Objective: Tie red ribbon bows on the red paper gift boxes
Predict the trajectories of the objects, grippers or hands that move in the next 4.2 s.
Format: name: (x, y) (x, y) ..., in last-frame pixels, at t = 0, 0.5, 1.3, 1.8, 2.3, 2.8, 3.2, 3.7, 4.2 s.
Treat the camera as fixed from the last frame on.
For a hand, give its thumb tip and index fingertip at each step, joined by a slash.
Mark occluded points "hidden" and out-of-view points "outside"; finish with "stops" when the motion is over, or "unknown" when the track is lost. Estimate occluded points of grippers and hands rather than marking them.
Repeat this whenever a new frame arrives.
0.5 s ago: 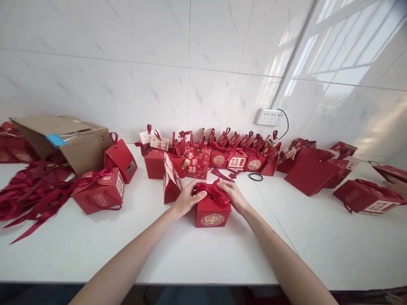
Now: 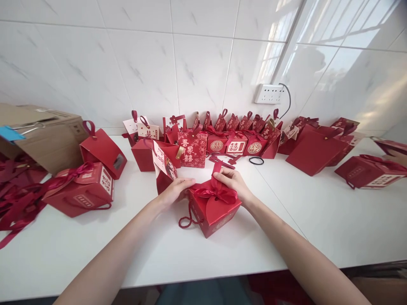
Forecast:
red gift box with gold emblem and ribbon: (214, 208) (232, 189) (222, 212) (214, 212) (216, 211) (216, 212) (217, 214) (205, 217) (205, 224)
left hand: (199, 180)/(193, 191) (166, 168)/(161, 175) (208, 198)/(215, 180) (213, 196)/(213, 196) (210, 188)/(211, 193) (210, 189)/(209, 195) (214, 194)/(213, 194) (196, 188)/(194, 192) (193, 148)/(189, 151)

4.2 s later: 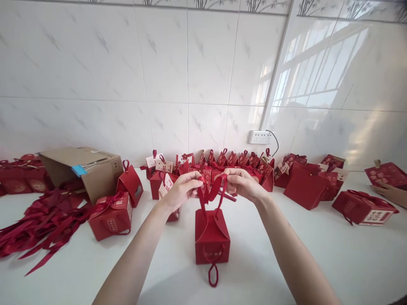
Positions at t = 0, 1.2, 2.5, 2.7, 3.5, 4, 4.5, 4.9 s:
red gift box with gold emblem and ribbon: (212, 237) (211, 222) (210, 216) (210, 217) (209, 220) (209, 224) stops
left hand: (204, 183)/(201, 185) (202, 155)/(203, 164) (210, 158)/(210, 170) (215, 165)/(214, 167) (212, 164)/(218, 170) (213, 166)/(220, 171) (209, 177)/(218, 181) (210, 173)/(215, 182)
right hand: (225, 178)/(227, 183) (225, 169)/(227, 170) (217, 169)/(220, 174) (215, 172)/(220, 177) (223, 170)/(220, 171) (213, 185)/(216, 170) (218, 178)/(211, 172) (220, 171)/(216, 167)

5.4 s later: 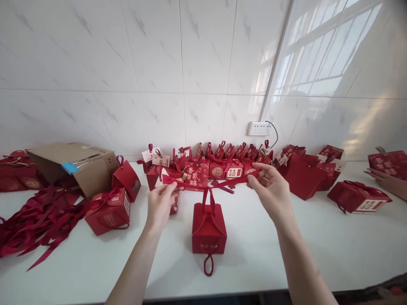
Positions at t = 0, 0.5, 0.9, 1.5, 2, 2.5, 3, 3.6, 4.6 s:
red gift box with gold emblem and ribbon: (209, 229) (210, 229) (209, 230) (211, 246) (214, 255) (213, 258) (213, 252) (213, 254) (211, 256)
left hand: (179, 181)/(180, 184) (164, 224)/(164, 214) (198, 218)/(190, 230) (195, 230)/(182, 240) (192, 248)/(195, 237) (205, 229)/(210, 233) (207, 215)/(207, 216) (205, 231)/(206, 230) (210, 232)/(212, 238)
right hand: (247, 173)/(250, 164) (256, 222)/(256, 217) (221, 216)/(227, 228) (231, 231)/(237, 240) (210, 230)/(206, 233) (212, 230)/(207, 226) (213, 229)/(217, 226) (214, 229)/(217, 230) (216, 240)/(215, 240)

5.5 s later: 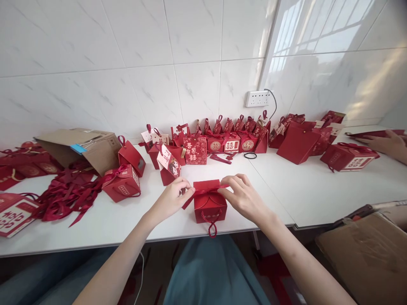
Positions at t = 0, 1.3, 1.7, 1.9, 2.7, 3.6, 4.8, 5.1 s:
left hand: (195, 187)/(191, 197) (196, 191)/(192, 199) (194, 192)/(189, 201) (195, 190)/(190, 200) (198, 194)/(190, 203) (213, 208)/(207, 197) (187, 189)/(189, 190) (195, 186)/(193, 195)
right hand: (226, 187)/(220, 192) (213, 187)/(213, 185) (216, 187)/(218, 187) (218, 186)/(226, 194) (220, 189)/(228, 199) (223, 180)/(225, 188) (219, 249)/(224, 253) (225, 208)/(227, 178)

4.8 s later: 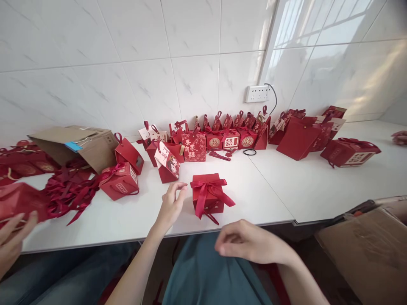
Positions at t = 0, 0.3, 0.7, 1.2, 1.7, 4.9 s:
red gift box with gold emblem and ribbon: (208, 195) (208, 195) (216, 191) (233, 201) (320, 199) hidden
left hand: (186, 186)/(188, 187) (194, 183)/(191, 192) (207, 193)/(207, 194) (239, 227)/(249, 234) (246, 203)/(245, 203) unknown
right hand: (217, 247)/(223, 250) (224, 205)/(226, 175) (220, 209)/(232, 171) (234, 219)/(269, 183) (329, 224)/(354, 187) unknown

